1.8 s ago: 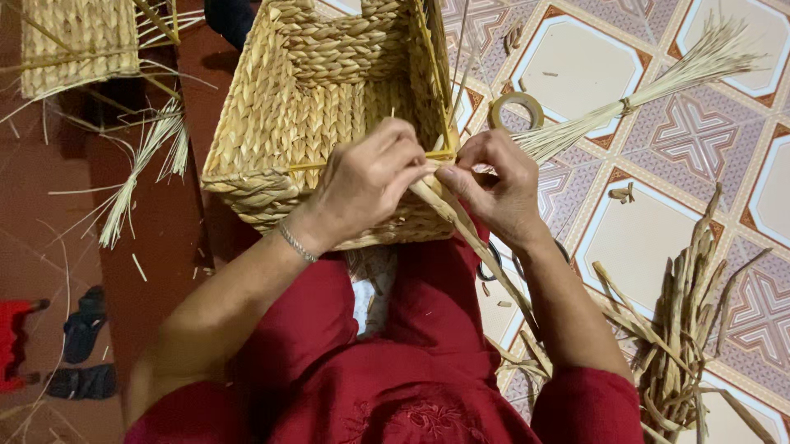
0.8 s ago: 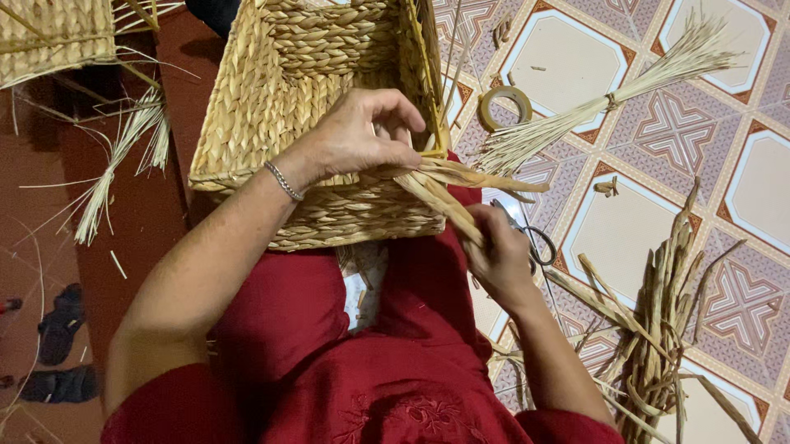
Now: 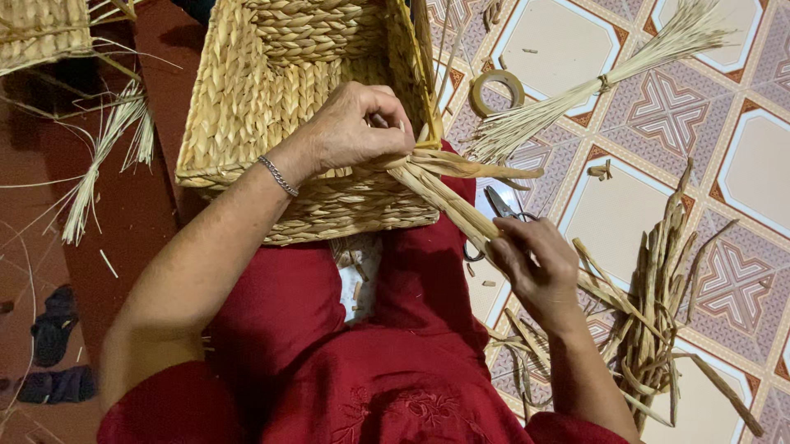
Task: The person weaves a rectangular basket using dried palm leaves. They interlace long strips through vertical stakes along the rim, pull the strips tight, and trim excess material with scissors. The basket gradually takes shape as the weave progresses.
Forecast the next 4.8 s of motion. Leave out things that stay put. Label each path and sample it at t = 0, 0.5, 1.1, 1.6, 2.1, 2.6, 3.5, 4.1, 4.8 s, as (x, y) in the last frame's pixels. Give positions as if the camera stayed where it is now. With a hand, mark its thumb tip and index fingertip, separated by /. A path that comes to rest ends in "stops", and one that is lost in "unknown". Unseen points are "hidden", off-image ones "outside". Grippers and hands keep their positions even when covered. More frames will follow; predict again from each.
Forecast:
dried leaf weaving strips: (454, 205) (454, 204) (457, 211) (457, 236) (447, 251) (456, 214) (433, 225) (432, 222) (431, 218)
left hand: (409, 144)/(404, 144) (406, 147)/(402, 146) (408, 150)/(405, 149) (408, 158)/(408, 150) (419, 150)/(416, 146) (412, 162)/(409, 151) (411, 176)/(410, 159) (399, 71)/(405, 86) (415, 157)/(425, 147)
right hand: (491, 242)/(500, 221) (488, 232)/(493, 215) (524, 230)/(527, 230) (509, 206)/(524, 201) (461, 312)/(454, 313) (489, 232)/(491, 225) (417, 203)/(430, 180) (420, 194)/(432, 171) (414, 191)/(427, 168)

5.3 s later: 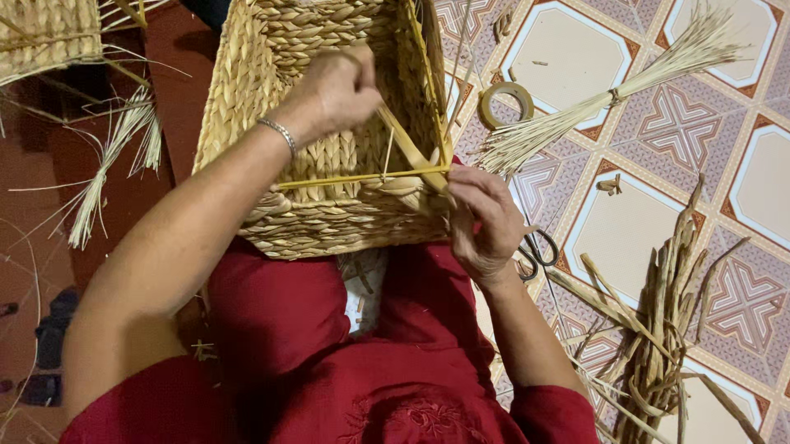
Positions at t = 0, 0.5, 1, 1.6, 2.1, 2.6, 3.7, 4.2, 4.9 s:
dried leaf weaving strips: (413, 154) (389, 122) (423, 140) (432, 168) (418, 167) (421, 182) (427, 192) (396, 120) (394, 100)
left hand: (360, 102)/(364, 101) (328, 30)/(318, 3) (417, 140)/(400, 157) (416, 125)/(410, 100) (407, 104)/(394, 76) (422, 109)/(420, 80) (427, 159)/(423, 157) (362, 48)/(352, 42) (420, 122)/(405, 113)
right hand: (448, 197)/(454, 185) (429, 193)/(444, 176) (432, 186)/(446, 175) (436, 223)/(456, 212) (459, 263)/(470, 248) (509, 244)/(520, 245) (436, 219)/(452, 210) (440, 203)/(445, 190) (423, 202)/(446, 180)

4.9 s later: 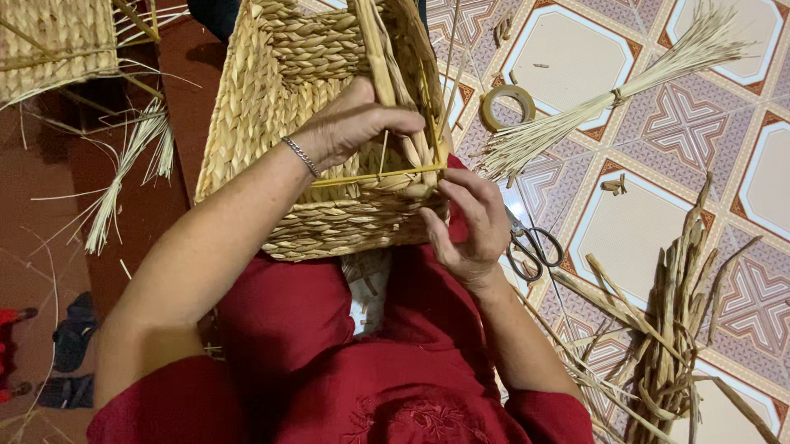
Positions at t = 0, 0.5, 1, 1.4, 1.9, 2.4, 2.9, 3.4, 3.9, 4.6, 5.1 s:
dried leaf weaving strips: (395, 105) (395, 101) (369, 89) (379, 116) (388, 115) (402, 151) (412, 161) (418, 165) (421, 167) (471, 159) (518, 178)
left hand: (421, 126)/(407, 118) (414, 77)/(407, 84) (355, 30)/(393, 77) (377, 116)/(392, 114) (380, 120)/(383, 132) (401, 159)/(403, 152) (414, 160)/(391, 154) (419, 158)/(415, 157) (421, 155)/(412, 155) (407, 140)/(423, 132) (418, 138)/(424, 129)
right hand: (425, 204)/(445, 182) (426, 191)/(445, 176) (456, 168)/(450, 153) (443, 168)/(440, 150) (444, 169)/(441, 154) (447, 166)/(441, 152) (446, 168)/(442, 153) (442, 169)/(442, 153) (444, 163)/(442, 157) (546, 182)/(540, 185) (665, 213)/(643, 222)

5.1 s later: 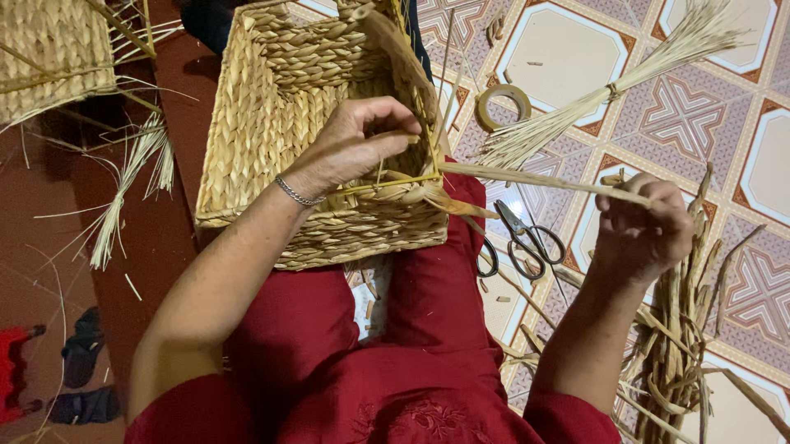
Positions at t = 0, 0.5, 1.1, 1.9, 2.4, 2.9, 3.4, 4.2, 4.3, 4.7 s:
dried leaf weaving strips: (512, 176) (486, 162) (433, 170) (497, 157) (495, 149) (446, 171) (447, 189) (452, 170) (458, 162) (452, 172)
left hand: (411, 141)/(417, 132) (415, 160)/(412, 159) (417, 164)/(414, 165) (402, 121)/(403, 137) (403, 129)/(409, 146) (419, 196)/(399, 175) (403, 202)/(402, 181) (421, 183)/(409, 171) (419, 176)/(412, 174) (415, 168)/(414, 172)
right hand: (662, 205)/(640, 215) (577, 176)/(576, 160) (438, 172)/(438, 156) (584, 154)/(592, 164) (603, 136)/(613, 114) (446, 177)/(451, 163) (446, 170)/(477, 157) (460, 157)/(485, 143) (453, 193)/(472, 175) (455, 207)/(458, 184)

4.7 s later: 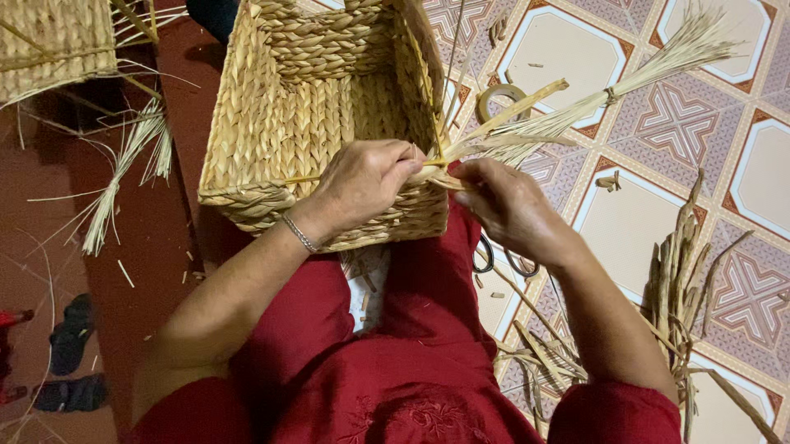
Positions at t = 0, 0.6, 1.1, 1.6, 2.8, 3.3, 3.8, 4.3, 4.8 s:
rectangular woven basket: (327, 120) (330, 118) (325, 119) (326, 121) (261, 148) (278, 149) (450, 130) (441, 142) (446, 137)
dried leaf weaving strips: (454, 166) (455, 167) (453, 163) (446, 151) (280, 218) (235, 228) (352, 180) (349, 203) (352, 187)
left hand: (418, 161)/(416, 165) (418, 162)/(407, 168) (419, 162)/(409, 159) (247, 187)/(194, 164) (208, 188)/(215, 200) (142, 178)/(157, 192) (286, 123)/(290, 134) (308, 149)/(300, 138) (299, 160)/(318, 146)
right hand: (455, 201)/(459, 179) (456, 158)/(453, 152) (454, 150)/(455, 152) (450, 136)/(446, 138) (325, 180)/(319, 164) (442, 84)/(432, 87) (595, 103)/(589, 113) (579, 122)/(625, 95) (391, 188)/(391, 157)

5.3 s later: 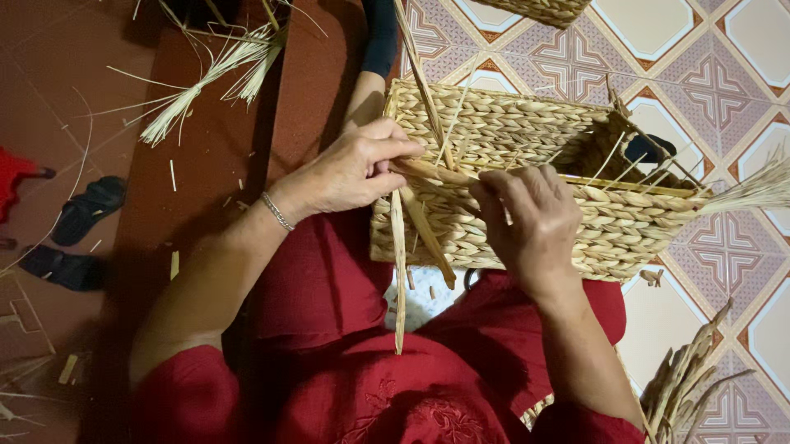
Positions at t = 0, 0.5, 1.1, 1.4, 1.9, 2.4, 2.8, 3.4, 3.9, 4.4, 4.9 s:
dried leaf weaving strips: (430, 185) (431, 181) (421, 191) (420, 195) (413, 204) (421, 181) (426, 180) (431, 192) (441, 195) (433, 203) (430, 232)
left hand: (402, 181)/(424, 152) (418, 172)/(416, 156) (398, 155)/(397, 155) (412, 139)/(412, 139) (416, 141)/(412, 124) (417, 153)/(410, 149) (414, 162)/(421, 154) (425, 199)/(441, 182) (424, 186)/(427, 166) (407, 190)/(402, 190) (412, 166)/(409, 164)
right hand: (472, 181)/(485, 177) (483, 159)/(489, 162) (448, 182)/(475, 193) (449, 197)/(463, 208) (420, 227)/(435, 217) (455, 181)/(461, 169) (455, 177)/(476, 166) (460, 185)/(470, 178) (460, 188)/(462, 186) (436, 179)/(467, 179) (436, 200)/(460, 218)

